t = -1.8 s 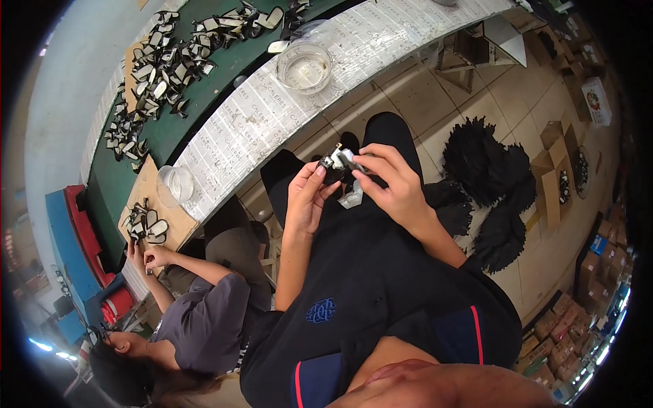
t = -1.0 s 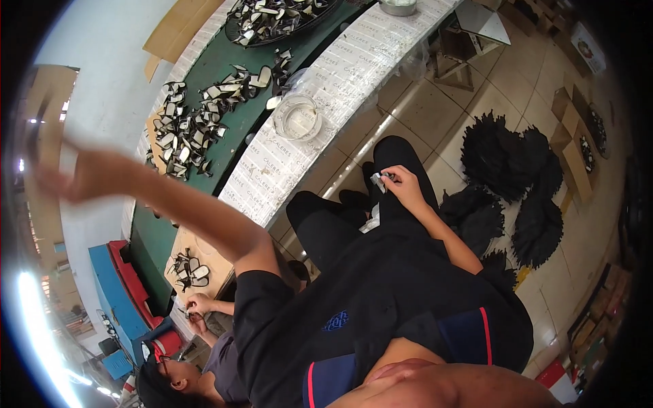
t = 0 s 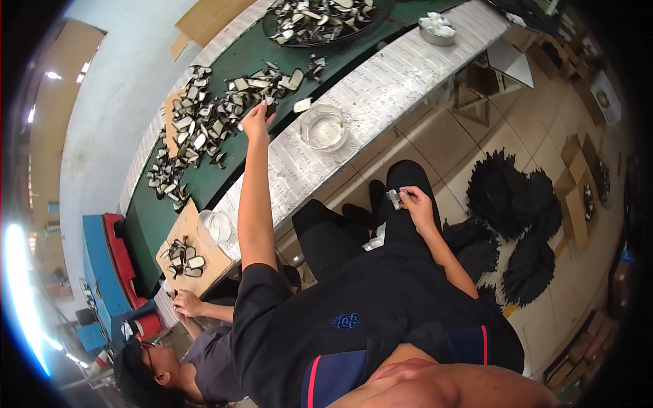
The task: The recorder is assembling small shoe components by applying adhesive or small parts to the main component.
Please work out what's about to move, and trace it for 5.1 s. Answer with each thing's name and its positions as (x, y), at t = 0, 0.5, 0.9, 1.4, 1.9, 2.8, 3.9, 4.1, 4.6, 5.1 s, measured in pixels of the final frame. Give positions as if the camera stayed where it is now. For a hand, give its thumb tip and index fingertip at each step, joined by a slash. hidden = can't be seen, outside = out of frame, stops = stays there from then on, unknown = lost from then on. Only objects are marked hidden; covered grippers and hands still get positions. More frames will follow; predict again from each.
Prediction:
small grey tool with white pad: (395, 198) (394, 199) (382, 188) (347, 217) (347, 220) (352, 205) (352, 211) (359, 203) (359, 201) (348, 216)
black and white shoe component: (268, 106) (255, 138) (324, 201) (342, 215) (342, 216) (346, 215) (343, 213) (344, 213) (343, 211) (344, 217)
left hand: (262, 102)/(265, 104) (244, 147)/(252, 144) (310, 209)/(315, 196) (338, 223)/(336, 207) (337, 223)/(336, 207) (342, 223)/(339, 207) (329, 220)/(335, 209) (330, 221)/(336, 209) (329, 219)/(336, 207) (334, 223)/(340, 211)
right hand: (402, 194)/(401, 190) (402, 193)/(400, 190) (393, 191)/(392, 181) (362, 236)/(353, 225) (362, 232)/(357, 220) (362, 217)/(355, 206) (363, 224)/(360, 212) (369, 217)/(367, 204) (368, 217)/(365, 204) (357, 227)/(354, 215)

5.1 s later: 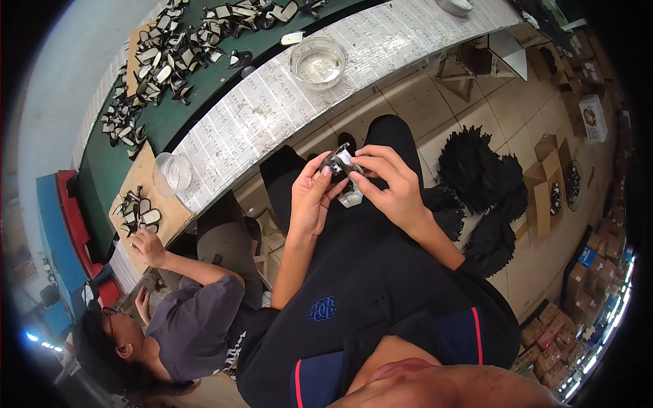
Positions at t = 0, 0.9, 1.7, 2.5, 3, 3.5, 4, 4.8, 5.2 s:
small grey tool with white pad: (349, 161) (381, 159) (378, 155) (376, 154) (358, 146) (346, 160) (348, 165) (351, 157) (367, 143)
black and white shoe component: hidden hidden (241, 12) (269, 112) (304, 146) (332, 159) (335, 158) (340, 159) (343, 160)
left hand: (325, 168)/(331, 155) outside (260, 11)/(256, 17) (264, 115)/(258, 106) (301, 153)/(293, 142) (325, 168)/(326, 161) (329, 168)/(329, 161) (335, 169)/(334, 162) (334, 169)/(334, 163)
right hand: (359, 175)/(358, 160) (389, 157)/(387, 153) (391, 154)/(387, 150) (389, 150)/(385, 146) (370, 148)/(368, 138) (355, 183)/(353, 169) (356, 183)/(355, 169) (364, 172)/(362, 159) (378, 157)/(379, 143)

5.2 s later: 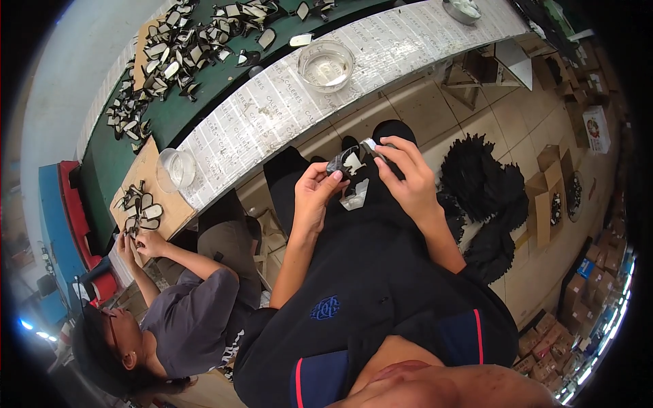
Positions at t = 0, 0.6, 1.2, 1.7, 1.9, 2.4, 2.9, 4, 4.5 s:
small grey tool with white pad: (370, 148) (353, 163) (369, 153) (374, 163) (381, 160) (379, 158) (380, 159) (377, 146) (352, 164)
black and white shoe component: (266, 39) (266, 39) (266, 39) (266, 39) (266, 39) (259, 39) (273, 106) (318, 141) (336, 160)
left hand: (337, 173)/(337, 167) (330, 169)/(333, 166) (321, 166)/(328, 163) unknown
right hand: (381, 162)/(382, 148) (363, 178)/(363, 163) (380, 163)/(382, 149) (381, 158)/(381, 155) (387, 155)/(386, 153) (387, 155)/(386, 153) (388, 153)/(386, 151) (385, 152)/(387, 142) (363, 183)/(363, 170)

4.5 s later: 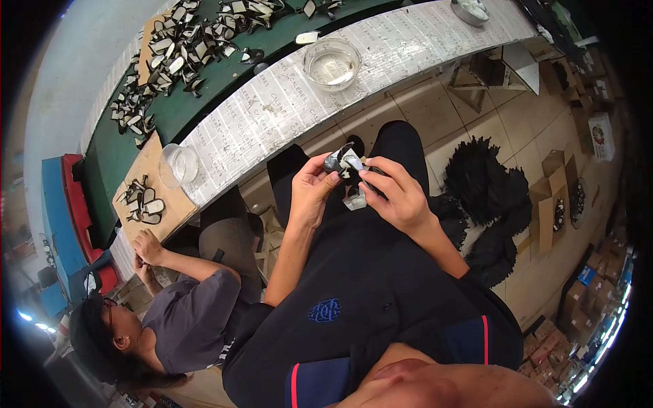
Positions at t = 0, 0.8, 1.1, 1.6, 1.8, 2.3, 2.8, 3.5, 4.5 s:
small grey tool with white pad: (356, 164) (365, 175) (365, 163) (364, 157) (376, 148) (358, 162) (384, 149) (384, 162) (388, 156)
black and white shoe component: (252, 56) (252, 56) (252, 56) (252, 56) (252, 56) (252, 56) (252, 56) (252, 56) (297, 128)
right hand: (367, 184)/(368, 171) (376, 185)/(379, 170) (381, 176)/(382, 162) (375, 172)/(375, 159) (385, 164)/(387, 150) (370, 179)/(372, 164) (393, 158)/(397, 145) (389, 160)/(391, 156) (396, 157)/(397, 151)

